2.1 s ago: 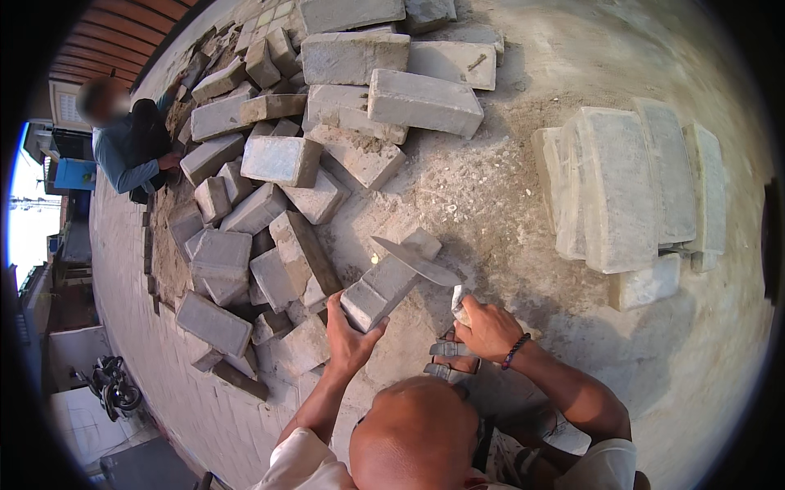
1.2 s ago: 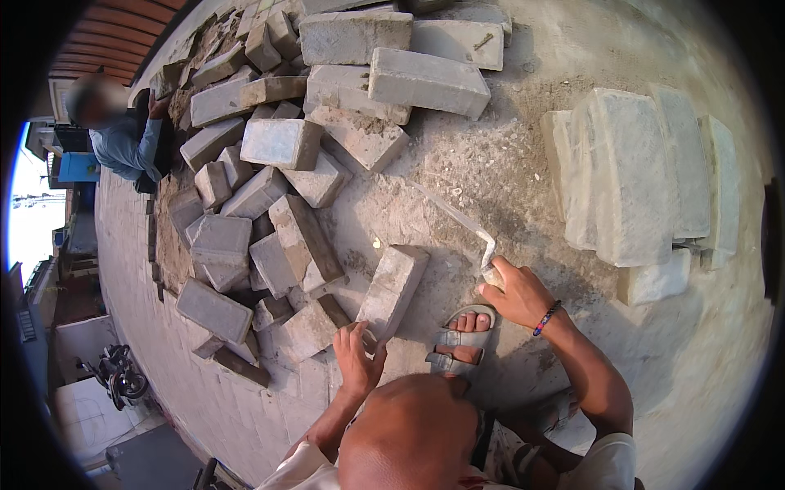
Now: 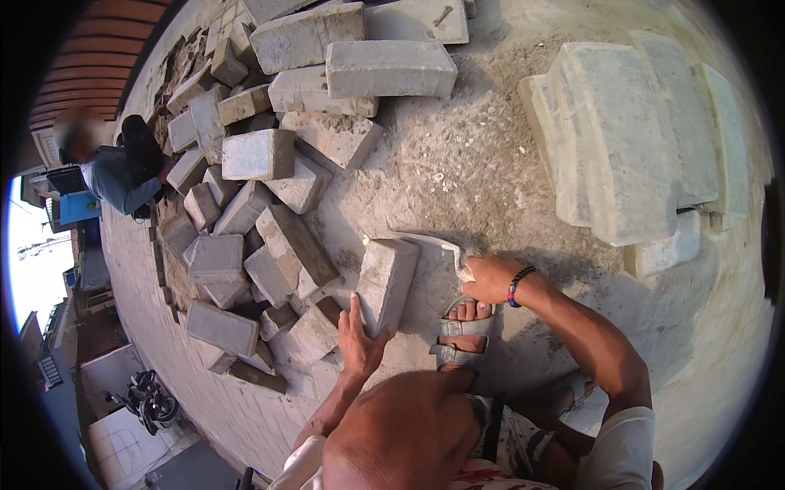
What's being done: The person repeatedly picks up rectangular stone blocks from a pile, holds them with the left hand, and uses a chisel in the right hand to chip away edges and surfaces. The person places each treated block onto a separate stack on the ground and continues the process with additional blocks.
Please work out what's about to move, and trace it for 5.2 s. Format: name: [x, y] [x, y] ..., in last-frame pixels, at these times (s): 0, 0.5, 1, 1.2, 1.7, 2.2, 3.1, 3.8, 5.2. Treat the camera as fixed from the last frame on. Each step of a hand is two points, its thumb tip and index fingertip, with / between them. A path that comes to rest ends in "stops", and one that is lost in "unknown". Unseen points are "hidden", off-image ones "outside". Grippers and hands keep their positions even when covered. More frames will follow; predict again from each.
metal trowel: [432, 241] [438, 266] [402, 247] [432, 231] [429, 218] [425, 211] [380, 257] [453, 191] [475, 220]
gray rectangular paving block: [386, 285] [385, 290] [382, 290] [382, 285] [374, 283] [365, 246] [381, 195] [352, 235] [335, 273]
left hand: [388, 331]/[353, 295] [348, 310]/[374, 300] [351, 308]/[378, 300] [349, 304]/[375, 297] [346, 295]/[375, 287] [338, 256]/[367, 246] [395, 243]/[366, 227] [360, 250]/[331, 229] [290, 305]/[304, 270]
right hand: [471, 285]/[476, 274] [471, 338]/[481, 311] [447, 311]/[455, 291] [456, 285]/[466, 271] [465, 263]/[472, 249] [464, 277]/[471, 256] [458, 292]/[464, 275] [459, 267]/[474, 242] [473, 309]/[473, 289]

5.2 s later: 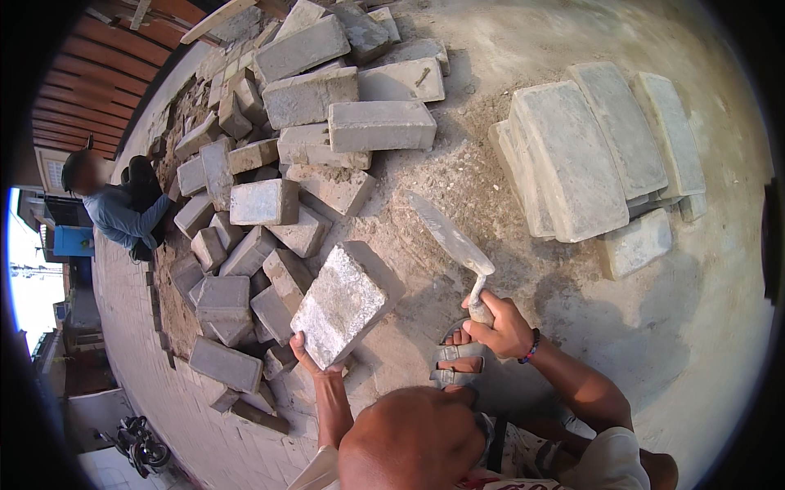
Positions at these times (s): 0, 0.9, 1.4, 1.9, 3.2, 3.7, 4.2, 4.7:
metal trowel: [461, 247] [622, 330] [652, 338] [627, 333] [593, 339] [462, 260] [392, 277] [453, 214]
gray rectangular paving block: [340, 305] [536, 303] [690, 234] [658, 237] stops
gray rectangular paving block: [381, 126] [381, 126] [381, 126] [381, 126] [394, 200] [394, 266] [401, 260] [403, 263]
left hand: [298, 334]/[309, 305] [518, 339]/[531, 261] [668, 271]/[687, 262] [595, 320]/[605, 311] [384, 201]/[345, 166] [376, 292]/[340, 280] [388, 295]/[343, 283] [395, 295]/[347, 283]
right hand: [467, 324]/[465, 307] [638, 386]/[641, 369] [644, 392]/[647, 379] [630, 388]/[634, 380] [601, 388]/[609, 365] [488, 326]/[494, 302] [447, 306]/[452, 286] [463, 272]/[470, 255]

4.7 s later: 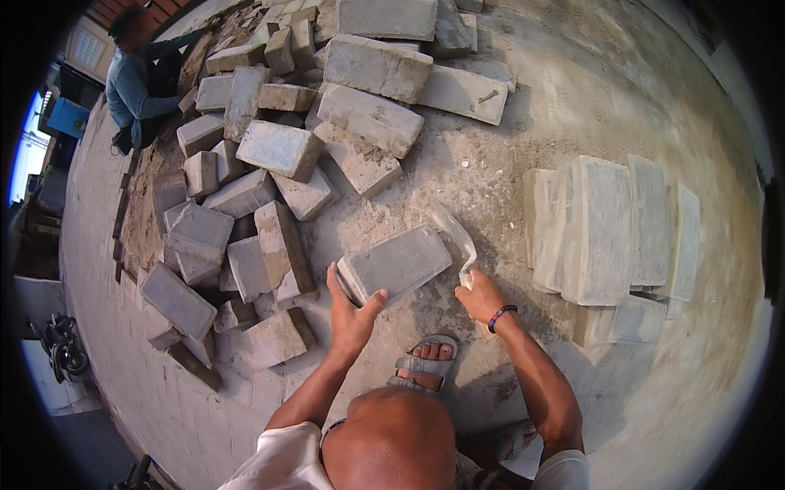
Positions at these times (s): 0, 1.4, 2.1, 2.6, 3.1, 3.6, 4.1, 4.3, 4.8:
metal trowel: [459, 235] [452, 247] [427, 277] [402, 298] [403, 280] [445, 258] [446, 260] [451, 266] [443, 273]
gray rectangular paving block: [395, 265] [399, 265] [389, 271] [389, 279] [384, 289] [389, 285] [385, 282] [398, 274] [395, 287]
left hand: [382, 294]/[334, 266] [367, 285]/[337, 263] [371, 286]/[344, 272] [380, 321]/[343, 276] [372, 331]/[339, 290] [373, 326]/[342, 278] [388, 313]/[332, 272] [407, 303]/[371, 266] [397, 311]/[376, 281]
right hand: [450, 293]/[460, 279] [454, 305]/[466, 292] [447, 327]/[458, 309] [442, 352]/[454, 333] [442, 331]/[452, 317] [457, 314]/[466, 304] [459, 317]/[468, 301] [458, 318]/[467, 303] [457, 344]/[467, 329]

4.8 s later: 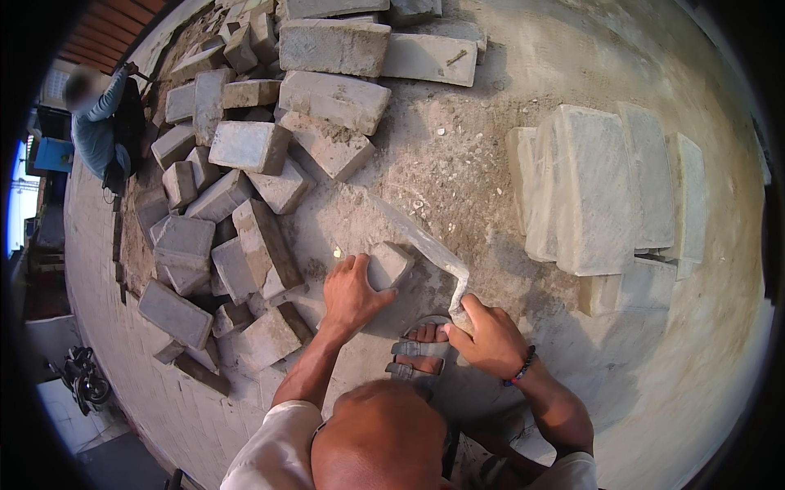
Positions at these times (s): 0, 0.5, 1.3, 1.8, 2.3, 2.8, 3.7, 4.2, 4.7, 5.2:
metal trowel: [432, 250] [426, 241] [439, 251] [408, 267] [463, 232] [458, 232] [433, 260] [414, 266] [462, 232] [412, 237]
gray rectangular paving block: [386, 268] [374, 290] [373, 279] [381, 265] [406, 253] [380, 269] [362, 291] [387, 269] [392, 238] [389, 239]
left hand: [391, 293]/[365, 263] [357, 306]/[325, 275] [361, 328]/[333, 295] [384, 304]/[342, 267] [423, 279]/[379, 242] [375, 303]/[352, 272] [352, 333]/[318, 304] [382, 305]/[344, 266] [395, 254]/[347, 215] [389, 259]/[344, 218]
right hand: [453, 327]/[464, 308] [448, 313]/[456, 297] [454, 331]/[464, 312] [442, 335]/[454, 316] [472, 312]/[485, 295] [466, 317]/[480, 298] [448, 319]/[456, 302] [442, 326]/[450, 307] [471, 297]/[483, 278] [450, 324]/[458, 301]

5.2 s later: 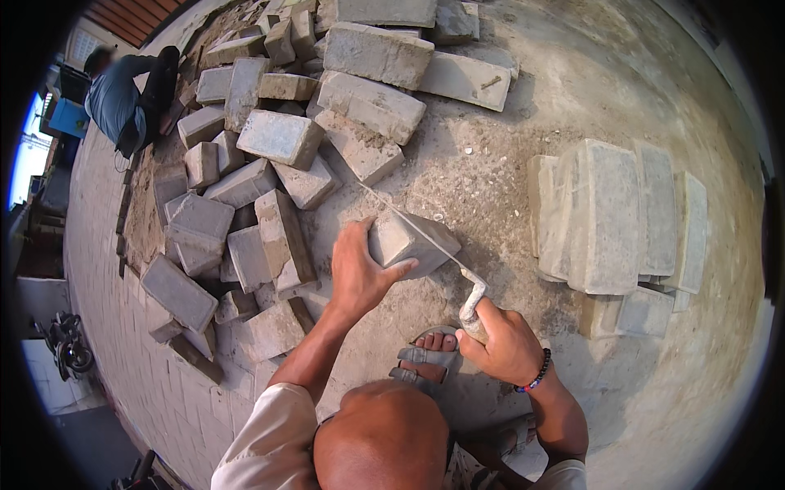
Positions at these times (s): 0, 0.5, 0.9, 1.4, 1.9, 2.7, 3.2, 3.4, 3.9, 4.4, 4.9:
metal trowel: [437, 245] [444, 242] [429, 248] [475, 248] [422, 278] [559, 390] [531, 342] [536, 332] [593, 410] [617, 417] [606, 422]
gray rectangular paving block: [412, 245] [406, 247] [405, 246] [390, 253] [369, 292] [513, 339] [493, 329] [491, 328] [550, 354] [650, 339] [655, 327]
left hand: [410, 264]/[371, 220] [409, 268]/[369, 224] [406, 269]/[367, 226] [364, 270]/[340, 242] [308, 304]/[338, 289] [446, 321]/[471, 336] [434, 324]/[457, 339] [431, 324]/[454, 339] [490, 337]/[490, 342] [612, 318]/[607, 300] [625, 318]/[600, 297]
right hand: [464, 330]/[473, 309] [463, 319]/[473, 300] [456, 322]/[467, 302] [478, 306]/[484, 293] [455, 337]/[460, 319] [562, 438]/[575, 423] [550, 387]/[558, 375] [547, 387]/[556, 374] [565, 446]/[578, 438] [579, 449]/[584, 445] [580, 440]/[589, 438]

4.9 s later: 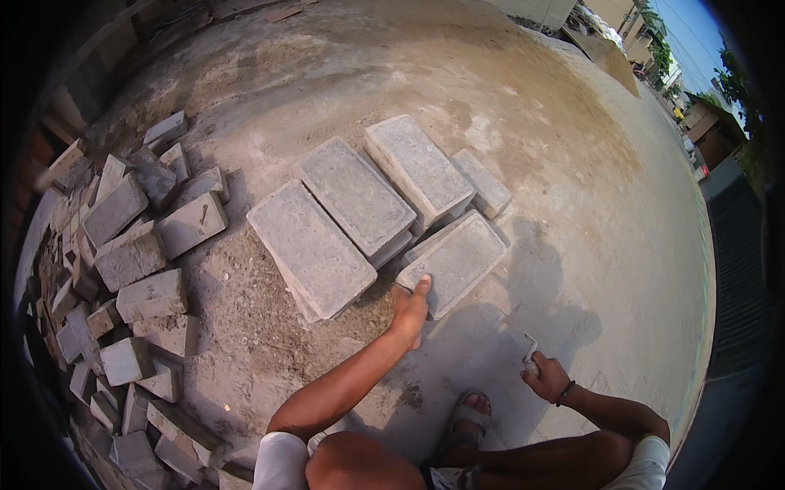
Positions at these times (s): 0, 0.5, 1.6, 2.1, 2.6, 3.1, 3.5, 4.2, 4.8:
metal trowel: [529, 341] [523, 295] [474, 373] [399, 350] [318, 346] [248, 403] [252, 362] [261, 340] [233, 381]
gray rectangular paving block: [454, 263] [438, 257] stops
gray rectangular paving block: [130, 256] [130, 256] [137, 251] [154, 268] [217, 377] [236, 404] [239, 407] [237, 400] [237, 400]
left hand: [433, 278]/[406, 281] [437, 340]/[413, 300] [120, 258]/[106, 246] [161, 279]/[137, 251] [225, 398]/[183, 378] [258, 427]/[216, 428] [262, 431]/[217, 431] [259, 419]/[214, 422] [261, 423]/[218, 430]
right hand: [522, 373]/[530, 363] [530, 357]/[532, 339] [478, 392]/[480, 377] [445, 383]/[446, 361] [374, 397]/[371, 373] [305, 433]/[304, 413] [290, 400]/[292, 381] [292, 378]/[299, 364] [285, 412]/[286, 393]

